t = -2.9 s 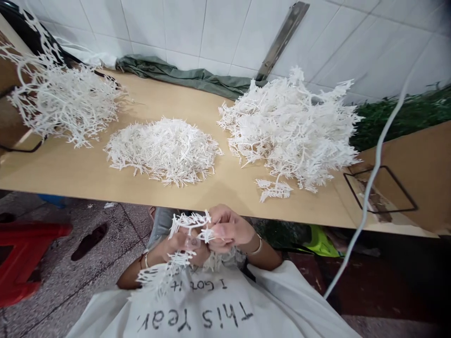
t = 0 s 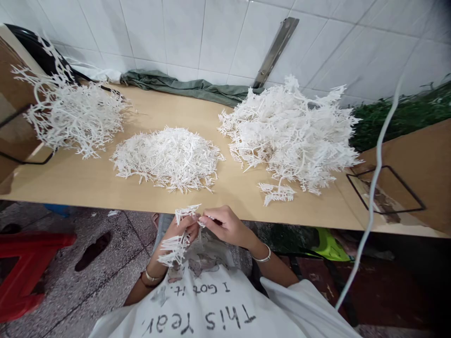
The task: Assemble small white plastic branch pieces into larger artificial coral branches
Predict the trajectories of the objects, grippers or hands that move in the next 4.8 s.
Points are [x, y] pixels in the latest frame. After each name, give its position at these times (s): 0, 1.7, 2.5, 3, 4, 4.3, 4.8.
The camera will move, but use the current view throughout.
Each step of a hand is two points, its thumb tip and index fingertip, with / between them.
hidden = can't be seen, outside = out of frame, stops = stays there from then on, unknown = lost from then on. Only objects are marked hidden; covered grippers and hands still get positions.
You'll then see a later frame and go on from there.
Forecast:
white plastic coral branch: [182, 235] [188, 227] [204, 237] [195, 235] [201, 232] [179, 249] [189, 227]
left hand: [200, 215]/[186, 233] [203, 206]/[196, 214] [217, 249]/[206, 251] [205, 238]/[200, 249] [220, 236]/[204, 259] [196, 250]/[183, 279] [205, 228]/[196, 252]
right hand: [201, 220]/[217, 227] [181, 272]/[209, 234] [210, 240]/[227, 248] [213, 226]/[222, 243] [219, 205]/[225, 227] [298, 171]/[286, 191] [215, 180]/[209, 173]

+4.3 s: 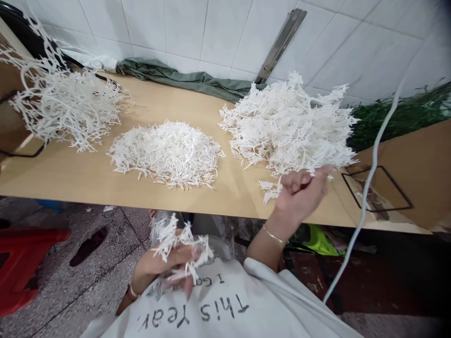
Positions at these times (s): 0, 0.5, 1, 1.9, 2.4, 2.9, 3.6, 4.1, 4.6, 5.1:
white plastic coral branch: [182, 246] [191, 224] [192, 220] [198, 221] [201, 220] [196, 217] [190, 213] [194, 210] [210, 228] [198, 232]
left hand: [200, 248]/[185, 276] [208, 225]/[198, 248] [208, 221]/[195, 245] [211, 222]/[191, 242] [214, 222]/[196, 237] unknown
right hand: [305, 170]/[290, 189] [216, 176]/[210, 169] [210, 179]/[205, 172] [205, 203]/[221, 214] [223, 196]/[230, 214] [240, 176]/[240, 185] [198, 227]/[215, 208] [199, 210]/[210, 212] [224, 195]/[236, 210] [253, 167]/[246, 177]

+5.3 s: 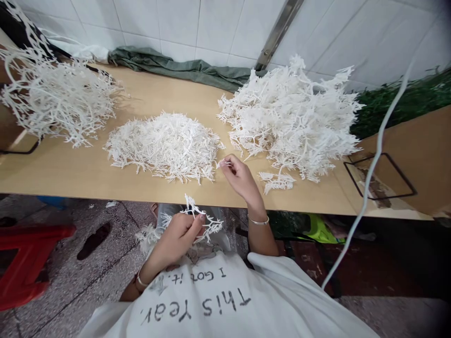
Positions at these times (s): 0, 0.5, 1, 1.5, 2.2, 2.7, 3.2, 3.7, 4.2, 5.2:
white plastic coral branch: [197, 218] [197, 214] [200, 220] [183, 257] [187, 224] [190, 210] [195, 214] [201, 205] [203, 209] [201, 203]
left hand: [204, 215]/[192, 239] [204, 215]/[188, 231] [206, 223]/[186, 239] [193, 256]/[178, 281] [180, 204]/[179, 222] [190, 201]/[186, 220] [188, 201]/[178, 221] [198, 208]/[189, 232] [202, 216]/[193, 237] [208, 205]/[201, 216]
right hand: [221, 163]/[225, 168] [198, 206]/[212, 195] [198, 208]/[213, 209] [265, 160]/[265, 177] [210, 167]/[224, 174] [193, 217]/[215, 209] [196, 203]/[211, 210] [224, 184]/[227, 204] [230, 186]/[240, 206] [214, 190]/[217, 203]

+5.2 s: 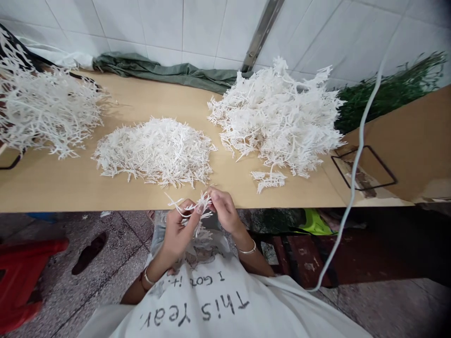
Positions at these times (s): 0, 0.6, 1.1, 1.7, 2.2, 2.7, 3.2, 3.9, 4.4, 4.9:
white plastic coral branch: [195, 208] [183, 209] [186, 208] [160, 236] [171, 207] [177, 206] [175, 203] [172, 200] [184, 202] [189, 225]
left hand: [202, 210]/[195, 221] [186, 203]/[189, 219] [192, 204]/[192, 219] [160, 220]/[161, 242] [174, 198]/[174, 218] [182, 197]/[177, 218] unknown
right hand: [207, 195]/[211, 207] [206, 195]/[210, 208] [201, 202]/[211, 212] [276, 172]/[281, 187] [193, 168]/[209, 179] [188, 193]/[198, 195] [236, 152]/[233, 169] [179, 197]/[188, 205] [189, 191]/[202, 207] [201, 193]/[207, 213]

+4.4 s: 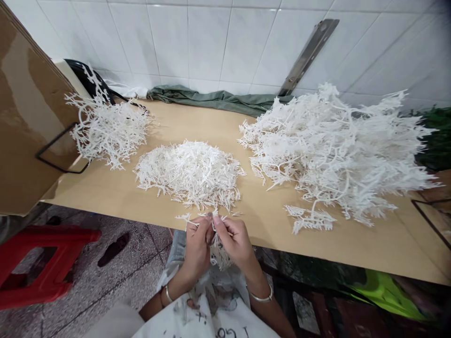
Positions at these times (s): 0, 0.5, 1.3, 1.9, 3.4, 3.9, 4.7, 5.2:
white plastic coral branch: [208, 231] [210, 259] [185, 234] [188, 241] [205, 259] [202, 249] [195, 257] [200, 281]
left hand: [212, 215]/[204, 237] [195, 218]/[188, 234] [192, 220]/[192, 235] [191, 225]/[190, 241] [201, 252]/[195, 240] [206, 243]/[204, 250] [192, 242]/[199, 248] [184, 309]/[202, 285]
right hand: [213, 221]/[225, 240] [227, 227]/[231, 250] [200, 241]/[217, 235] [211, 264]/[220, 281] [213, 258]/[219, 251] [231, 242]/[219, 238] [217, 241]/[223, 243] [220, 243]/[224, 251]

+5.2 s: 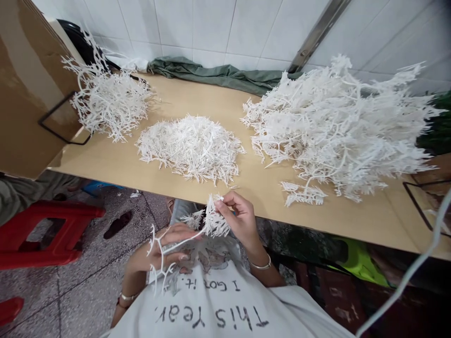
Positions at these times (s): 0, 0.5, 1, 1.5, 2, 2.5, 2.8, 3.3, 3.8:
white plastic coral branch: [197, 233] [193, 240] [199, 243] [203, 250] [215, 244] [223, 224] [217, 219] [221, 216] [221, 217]
left hand: [183, 255]/[199, 236] [136, 220]/[148, 205] [199, 226]/[195, 230] [198, 221]/[184, 235] [191, 217]/[185, 228] [172, 191]/[169, 216] [195, 153]/[188, 167] [197, 145]/[190, 142] [192, 134]/[183, 140]
right hand: [217, 203]/[220, 211] [197, 222]/[201, 226] [200, 217]/[205, 226] [196, 238]/[208, 241] [208, 232]/[217, 239] [235, 211]/[239, 223] [220, 202]/[229, 219] [226, 197]/[234, 215] [225, 198]/[232, 216]

